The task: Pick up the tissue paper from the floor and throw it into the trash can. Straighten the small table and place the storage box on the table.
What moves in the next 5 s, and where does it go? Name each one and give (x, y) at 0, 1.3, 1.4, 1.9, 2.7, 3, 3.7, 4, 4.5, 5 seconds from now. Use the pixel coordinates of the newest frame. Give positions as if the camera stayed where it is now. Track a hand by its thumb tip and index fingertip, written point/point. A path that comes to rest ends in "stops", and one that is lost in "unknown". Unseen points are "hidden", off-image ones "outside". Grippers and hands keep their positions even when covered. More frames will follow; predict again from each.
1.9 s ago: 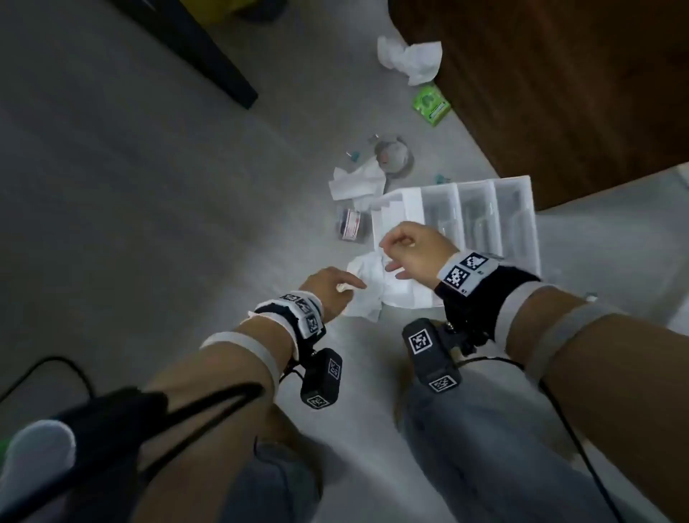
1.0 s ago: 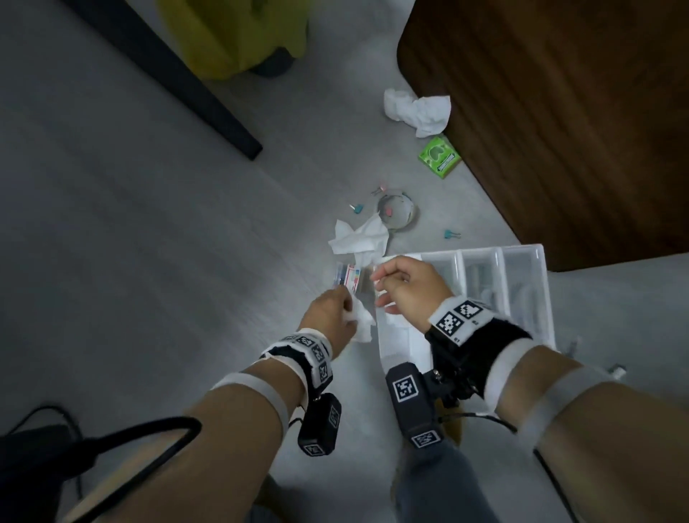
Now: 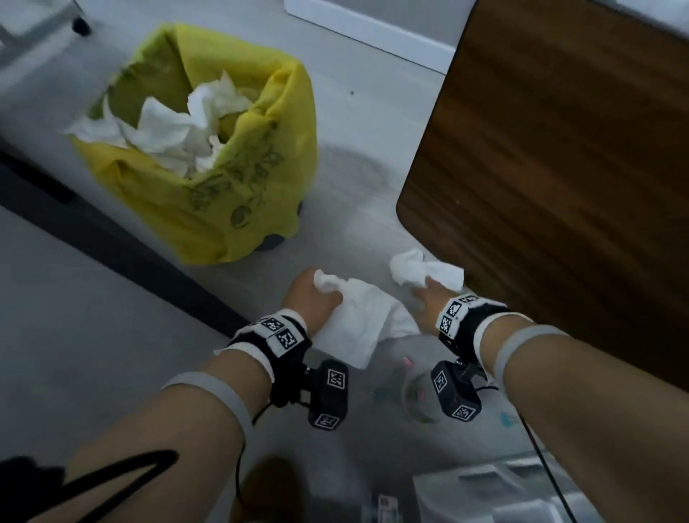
white tissue: (361, 315) (176, 122) (168, 124) (168, 124) (168, 124) hidden hidden hidden hidden hidden
white tissue: (426, 271) (320, 306) (320, 306) (320, 306) (233, 49) (143, 68) hidden hidden hidden hidden
small wooden folding table: (560, 183) (560, 183) (560, 183) (560, 183) (560, 183) (560, 183) (652, 240) (643, 238) outside outside
left hand: (341, 290)/(329, 292) (213, 159)/(212, 150) (192, 154)/(176, 147) (351, 355)/(360, 338) (239, 94)/(230, 101) (211, 122)/(170, 83) (539, 151)/(450, 124) (497, 151)/(430, 119) (503, 121)/(429, 112) (493, 121)/(455, 72)
right hand: (416, 303)/(415, 288) (257, 260)/(283, 211) (282, 289)/(290, 266) (427, 345)/(401, 353) (425, 225)/(416, 210) (431, 220)/(415, 204) outside outside outside outside

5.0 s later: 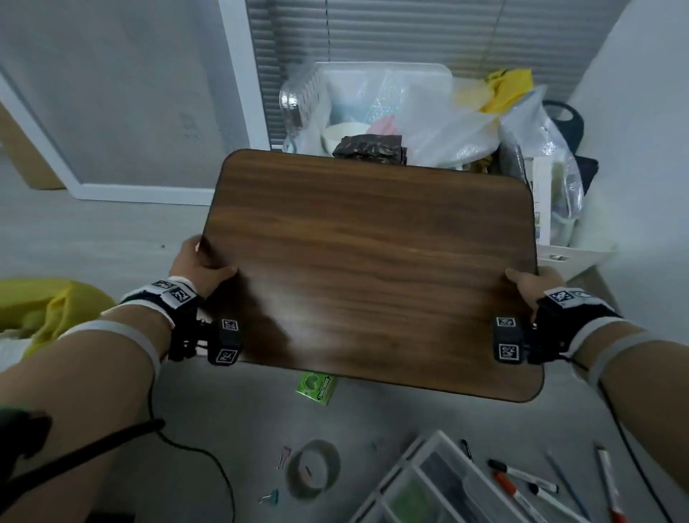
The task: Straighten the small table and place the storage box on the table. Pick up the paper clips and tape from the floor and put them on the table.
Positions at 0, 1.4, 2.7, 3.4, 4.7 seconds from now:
white plastic storage box with drawers: (436, 485) outside (365, 484) (357, 179) hidden
left hand: (236, 269)/(201, 246) outside outside (265, 124)/(274, 152) outside
right hand: (505, 267)/(517, 276) outside/(366, 507) (436, 461)/(449, 473) (408, 120)/(411, 101) outside

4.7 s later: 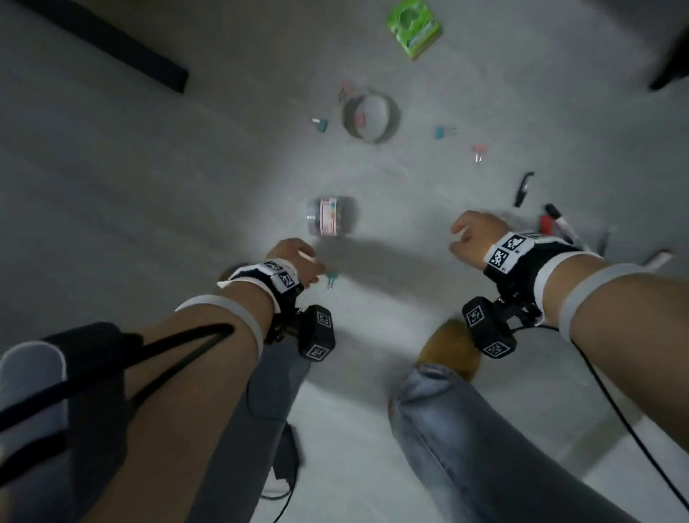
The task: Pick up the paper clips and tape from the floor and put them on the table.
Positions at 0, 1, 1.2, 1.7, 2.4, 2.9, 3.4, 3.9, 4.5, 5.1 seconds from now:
teal binder clip: (332, 279) (331, 259) (279, 229) (303, 91) hidden hidden hidden hidden hidden hidden
pink binder clip: (346, 91) (346, 91) (346, 91) (346, 91) (346, 91) (346, 91) (346, 91) (344, 86) (347, 76) (371, 69)
left hand: (330, 270)/(319, 260) (326, 266)/(322, 261) (271, 235)/(277, 218) (302, 107)/(302, 99) (326, 118)/(317, 106) (323, 110)/(317, 108) (322, 77)/(325, 75) (338, 84)/(336, 83) (318, 79)/(319, 58) (372, 74)/(362, 62)
right hand: (449, 247)/(451, 233) (445, 268)/(443, 244) (434, 261)/(437, 255) (430, 149)/(426, 149) (428, 149)/(418, 135) (490, 137)/(503, 131) (481, 147)/(483, 144) (449, 128)/(449, 128) (442, 128)/(443, 105) (447, 126)/(453, 107)

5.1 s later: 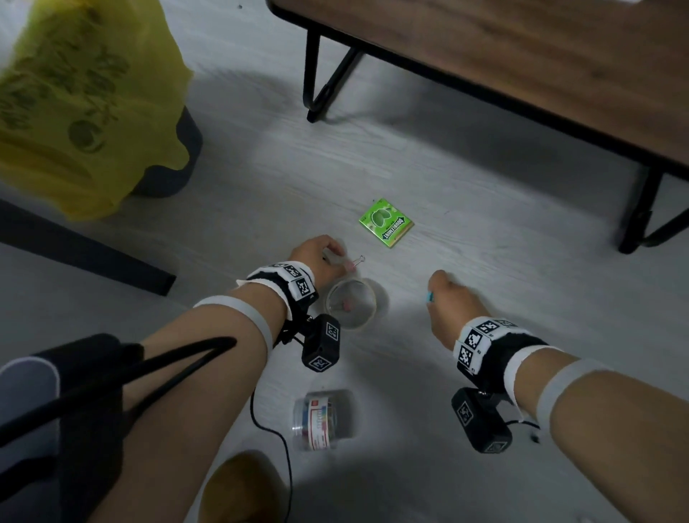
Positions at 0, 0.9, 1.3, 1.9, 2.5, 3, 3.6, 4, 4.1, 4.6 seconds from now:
roll of clear tape: (352, 304) (352, 304) (348, 303) (399, 269) (413, 251) (656, 55) outside stops
teal binder clip: (430, 297) (322, 257) (300, 282) hidden hidden hidden hidden hidden hidden hidden
pink binder clip: (347, 307) (347, 307) (347, 307) hidden hidden (482, 142) hidden hidden hidden hidden
purple binder clip: hidden (323, 254) (295, 297) hidden hidden hidden hidden hidden hidden hidden
left hand: (353, 267)/(342, 257) (317, 243)/(329, 253) (309, 263)/(306, 282) (357, 315)/(346, 293) (350, 278)/(343, 290) (472, 127)/(473, 137) (620, 377)/(634, 383) (588, 415)/(581, 440) (565, 397)/(552, 426) (386, 357)/(390, 374)
right hand: (436, 306)/(438, 288) (325, 266)/(314, 247) (353, 297)/(349, 288) (392, 279)/(415, 276) (409, 268)/(430, 267) (669, 65)/outside outside outside outside (478, 503)/(480, 495)

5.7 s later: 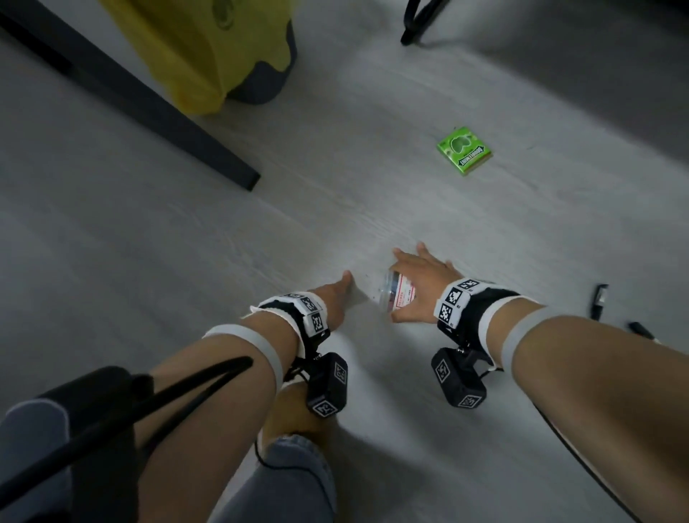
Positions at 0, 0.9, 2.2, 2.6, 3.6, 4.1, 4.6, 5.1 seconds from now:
clear plastic jar of clips: (396, 291) (430, 284) (479, 289) (475, 285) (404, 265) (389, 275) (399, 274) (413, 265)
clear round jar lid: hidden (428, 275) (461, 328) (461, 328) (461, 328) (461, 328) (461, 328) (461, 315)
left hand: (339, 307)/(349, 266) (436, 318)/(417, 285) (466, 238)/(480, 238) (485, 238)/(506, 250) (400, 242)/(408, 251) (385, 251)/(396, 254) (402, 251)/(413, 265) (405, 237)/(420, 256)
right hand: (388, 319)/(389, 271) (419, 306)/(424, 264) (457, 322)/(479, 273) (450, 317)/(476, 267) (462, 305)/(449, 251) (462, 297)/(457, 278) (413, 282)/(421, 254) (457, 332)/(450, 291)

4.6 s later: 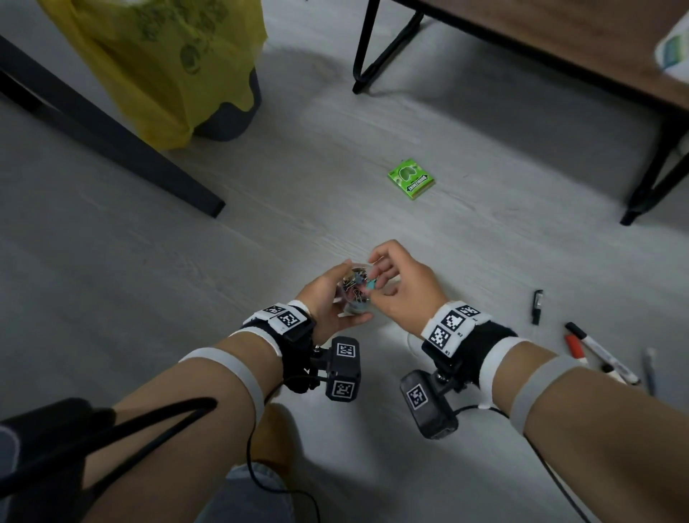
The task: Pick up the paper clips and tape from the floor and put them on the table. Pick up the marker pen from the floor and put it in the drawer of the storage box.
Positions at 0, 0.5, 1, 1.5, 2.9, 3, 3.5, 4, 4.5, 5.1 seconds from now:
clear plastic jar of clips: (355, 287) (368, 277) (488, 177) (615, 29) outside outside outside hidden hidden hidden
clear round jar lid: (417, 345) (416, 324) (539, 155) outside outside outside outside hidden hidden hidden
green gum packet: (411, 178) (411, 178) (411, 178) (411, 178) (411, 178) (432, 206) (525, 286) (534, 330) (583, 374) (616, 343)
clear pen with black cap: (536, 311) (536, 311) (536, 311) (536, 311) (536, 311) (536, 311) (536, 311) (568, 328) (584, 317) (597, 289)
white marker with red cap: (576, 347) (576, 347) (576, 347) (576, 347) (576, 347) (576, 347) (576, 347) (576, 347) (590, 403) (627, 364)
white marker with black cap: (602, 353) (602, 353) (602, 353) (602, 353) (602, 353) (602, 353) (602, 353) (602, 353) (621, 368) (661, 346)
white marker with black cap: (614, 373) (614, 373) (614, 373) (614, 373) (614, 373) (614, 373) (614, 373) (614, 373) (614, 373) outside
thin blue pen: (650, 372) (650, 372) (650, 372) (650, 372) (650, 372) (650, 372) (650, 372) (650, 372) (657, 385) hidden
thin pink pen: hidden hidden hidden hidden hidden (561, 474) (561, 474) (535, 462) hidden hidden
left hand: (356, 263)/(368, 278) (358, 250)/(375, 269) (514, 109)/(521, 160) outside (413, 211)/(441, 184) (427, 218)/(448, 192) (547, 298)/(530, 272) (547, 336)/(540, 310) (589, 380)/(605, 373) (621, 350)/(639, 335)
right hand: (365, 290)/(370, 263) (413, 340)/(405, 302) (524, 183)/(552, 145) outside (580, 275)/(574, 276) (635, 305)/(626, 311) outside (612, 481)/(601, 461) (656, 426)/(686, 401) outside

